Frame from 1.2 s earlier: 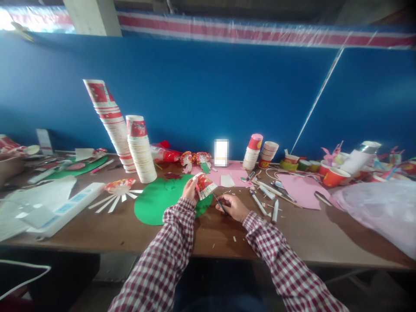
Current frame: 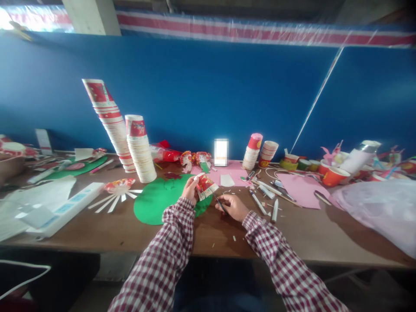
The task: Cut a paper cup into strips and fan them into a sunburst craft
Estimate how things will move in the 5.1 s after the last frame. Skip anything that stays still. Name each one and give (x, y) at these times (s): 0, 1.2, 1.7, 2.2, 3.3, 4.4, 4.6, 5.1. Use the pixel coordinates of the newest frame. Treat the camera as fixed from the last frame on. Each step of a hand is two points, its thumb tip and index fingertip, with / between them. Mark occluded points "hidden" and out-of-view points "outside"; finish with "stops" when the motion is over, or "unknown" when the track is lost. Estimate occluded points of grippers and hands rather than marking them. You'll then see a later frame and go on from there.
red and white paper cup: (206, 186) (209, 188) (210, 189) (212, 189) (202, 185) (196, 185) stops
left hand: (200, 178)/(200, 178) (203, 178)/(203, 180) (204, 179)/(204, 180) (206, 179)/(204, 182) (194, 175)/(199, 176) (189, 177)/(194, 176) (188, 177)/(194, 175) (184, 179)/(192, 172)

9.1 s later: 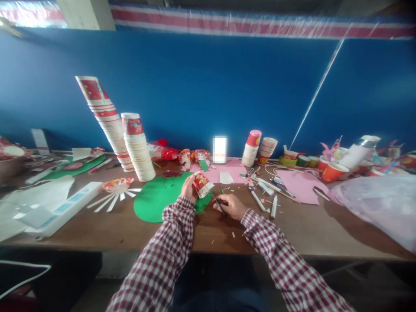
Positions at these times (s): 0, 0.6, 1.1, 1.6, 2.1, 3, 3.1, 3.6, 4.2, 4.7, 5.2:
red and white paper cup: (202, 185) (202, 185) (205, 186) (205, 186) (209, 188) (211, 188) (211, 189) (212, 188) (197, 182) (189, 183) (196, 178)
left hand: (196, 175)/(197, 175) (195, 175)/(196, 176) (200, 176)/(200, 177) (198, 175)/(201, 177) (202, 177)/(202, 179) (204, 178)/(203, 180) (204, 178)/(203, 180) (205, 178)/(203, 180) (188, 177)/(193, 175) stops

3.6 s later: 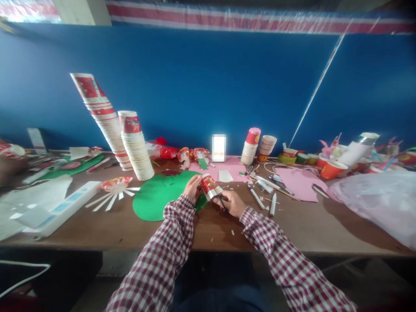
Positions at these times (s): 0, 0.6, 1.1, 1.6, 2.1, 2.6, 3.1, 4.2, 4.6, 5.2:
red and white paper cup: (211, 186) (196, 181) (188, 181) (195, 177) (192, 175) (192, 175) (188, 176) (195, 179) stops
left hand: (204, 176)/(202, 178) (187, 175)/(192, 173) (183, 175)/(190, 171) (186, 174)/(193, 170) (184, 175)/(191, 170) (185, 173)/(191, 169) (186, 174)/(191, 170) (188, 175)/(196, 171) stops

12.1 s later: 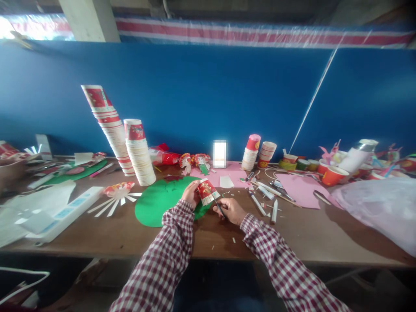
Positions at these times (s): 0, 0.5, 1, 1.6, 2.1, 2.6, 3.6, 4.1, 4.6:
red and white paper cup: (208, 192) (209, 192) (210, 193) (211, 193) (212, 193) (206, 189) (194, 187) stops
black-handled scissors: (219, 205) (220, 205) (221, 205) (221, 204) (222, 206) (219, 207) (224, 196) stops
left hand: (200, 181)/(200, 183) (201, 182)/(201, 183) (203, 182)/(202, 183) (204, 183)/(202, 184) (204, 183)/(203, 184) (198, 180)/(199, 181) (186, 176)/(195, 177) (187, 178)/(198, 178) (183, 177)/(197, 178)
right hand: (214, 210)/(215, 210) (214, 209)/(218, 212) (214, 208)/(215, 208) (214, 208)/(215, 208) (216, 206)/(216, 209) (213, 209)/(213, 209) (225, 199)/(230, 187) (225, 199)/(229, 189) (225, 199)/(229, 190)

